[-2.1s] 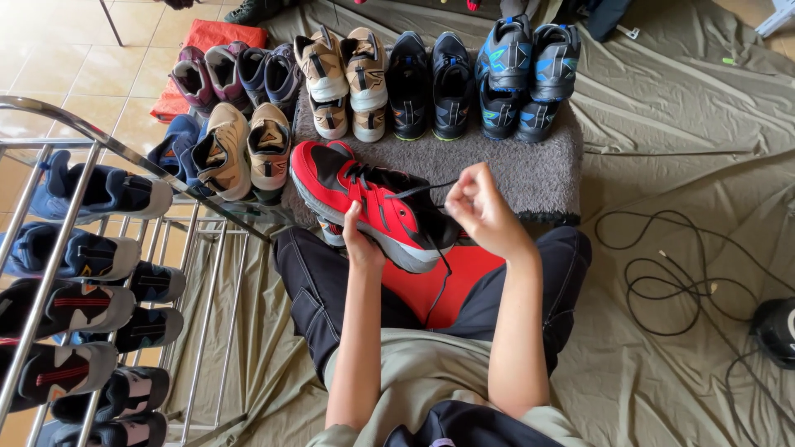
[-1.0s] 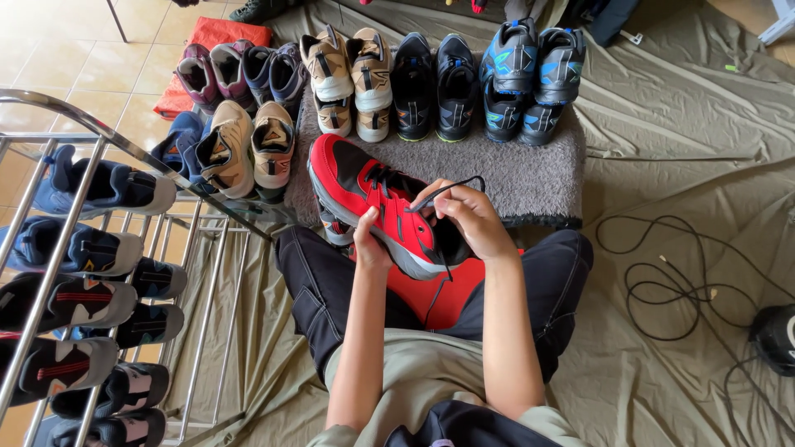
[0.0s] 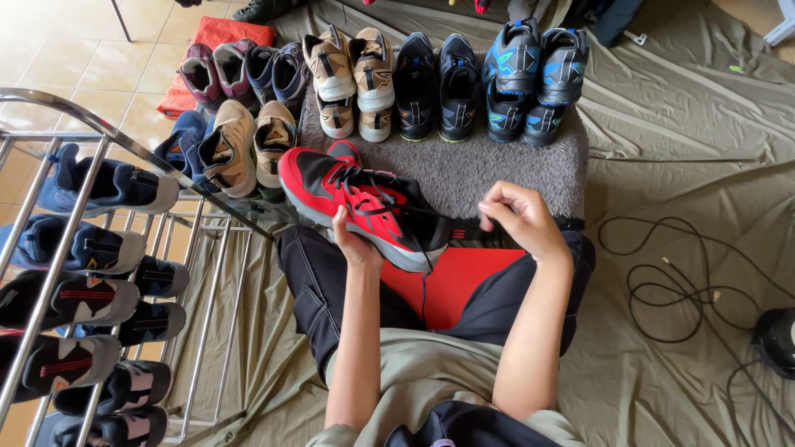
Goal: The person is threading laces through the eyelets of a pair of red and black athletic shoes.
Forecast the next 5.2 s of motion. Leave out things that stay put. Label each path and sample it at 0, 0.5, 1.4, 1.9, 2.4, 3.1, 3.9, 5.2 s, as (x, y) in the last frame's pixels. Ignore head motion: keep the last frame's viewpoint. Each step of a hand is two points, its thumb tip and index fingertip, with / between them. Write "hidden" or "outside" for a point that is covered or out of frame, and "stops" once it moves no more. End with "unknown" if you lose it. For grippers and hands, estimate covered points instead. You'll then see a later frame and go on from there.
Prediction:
red and black athletic shoe: (365, 209) (394, 204) (400, 203) (397, 201) (389, 198) (398, 200) stops
dark shoelace: (416, 214) (421, 198) (430, 193) (427, 188) (423, 194) (400, 206) (427, 211) (422, 201)
left hand: (333, 200)/(356, 188) (383, 210)/(386, 192) (414, 208)/(360, 180) (413, 203)/(355, 182) (403, 199)/(364, 185) (379, 197)/(392, 193) (367, 191)/(391, 200) (405, 197)/(378, 181)
right hand: (479, 205)/(485, 221) (451, 189)/(449, 195) (459, 191)/(449, 197) (454, 188)/(442, 184) (431, 201)/(419, 201) (429, 221)/(416, 214) (468, 205)/(460, 209) (433, 221)/(420, 220)

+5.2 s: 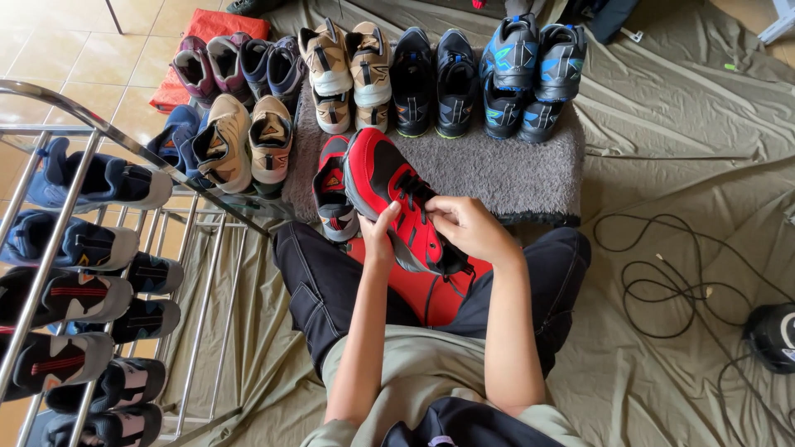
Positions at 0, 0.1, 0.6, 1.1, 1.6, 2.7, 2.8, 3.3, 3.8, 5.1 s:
red and black athletic shoe: (397, 201) (394, 201) (380, 194) (389, 199) (406, 218) (424, 228) stops
dark shoelace: (420, 199) (415, 198) (404, 195) (418, 205) (427, 208) (432, 218) (432, 218) (449, 208) (496, 177) (454, 207)
left hand: (403, 194)/(375, 178) (400, 196)/(371, 181) (384, 197)/(345, 180) (389, 204)/(352, 184) (378, 197)/(392, 193) (432, 213)/(419, 198) (416, 214)/(417, 196) (406, 226)/(415, 202) (408, 231)/(424, 209) (429, 227)/(430, 225)
right hand: (431, 218)/(418, 218) (434, 227)/(418, 227) (425, 220)/(413, 226) (442, 198)/(443, 210) (457, 184)/(458, 200) (450, 211)/(446, 223) (450, 214)/(441, 228) (476, 200)/(481, 211) (599, 125)/(597, 148) (448, 210)/(445, 210)

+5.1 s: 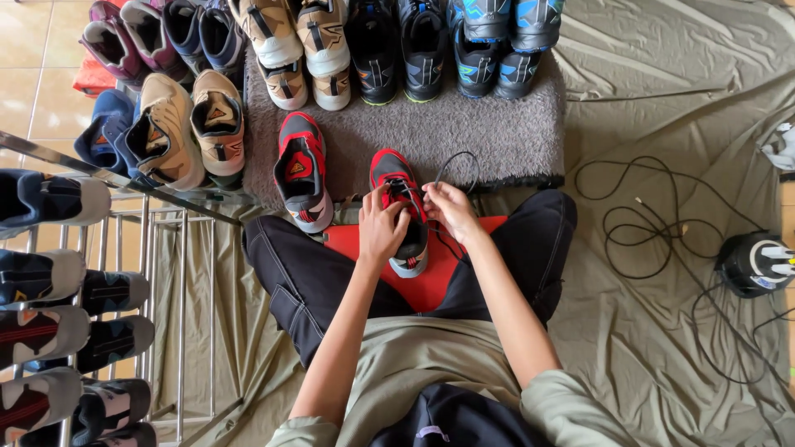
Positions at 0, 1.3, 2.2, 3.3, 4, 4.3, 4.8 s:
dark shoelace: (432, 184) (421, 191) (403, 189) (370, 196) (403, 185) (405, 185) (380, 200)
left hand: (407, 212)/(409, 208) (410, 205)/(408, 195) (380, 196)/(381, 197) (304, 219)/(307, 216) (401, 199)/(400, 191) (408, 199)/(403, 201) (350, 220)/(347, 219)
right hand: (426, 187)/(423, 187) (407, 191)/(415, 190) (432, 183)/(422, 187) (418, 205)/(426, 179) stops

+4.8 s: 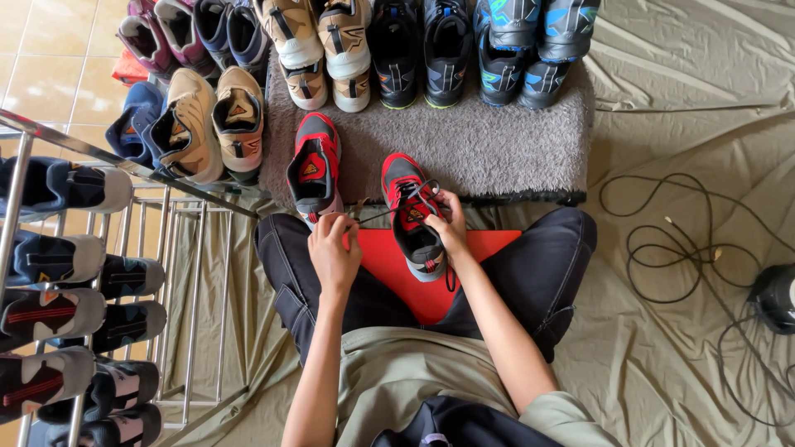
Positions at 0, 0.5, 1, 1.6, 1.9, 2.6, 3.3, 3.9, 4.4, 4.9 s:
dark shoelace: (388, 210) (367, 210) (378, 203) (409, 197) (403, 200) (404, 205) (420, 197) (434, 189) (451, 177) (460, 173)
left hand: (356, 228)/(353, 227) (302, 231)/(301, 234) (341, 217)/(340, 210) (401, 203)/(396, 200) (393, 201)/(388, 201) (393, 214)/(391, 212) (388, 239)/(389, 235) (416, 203)/(414, 200) (402, 208)/(408, 203) (393, 208)/(395, 206)
right hand: (426, 216)/(435, 190) (427, 215)/(435, 188) (423, 212)/(430, 189) (422, 213)/(430, 191) (417, 216)/(424, 210) (415, 217)/(424, 224) (440, 170)/(445, 187) (454, 167)/(456, 183) (498, 150)/(492, 165) (537, 152)/(526, 153)

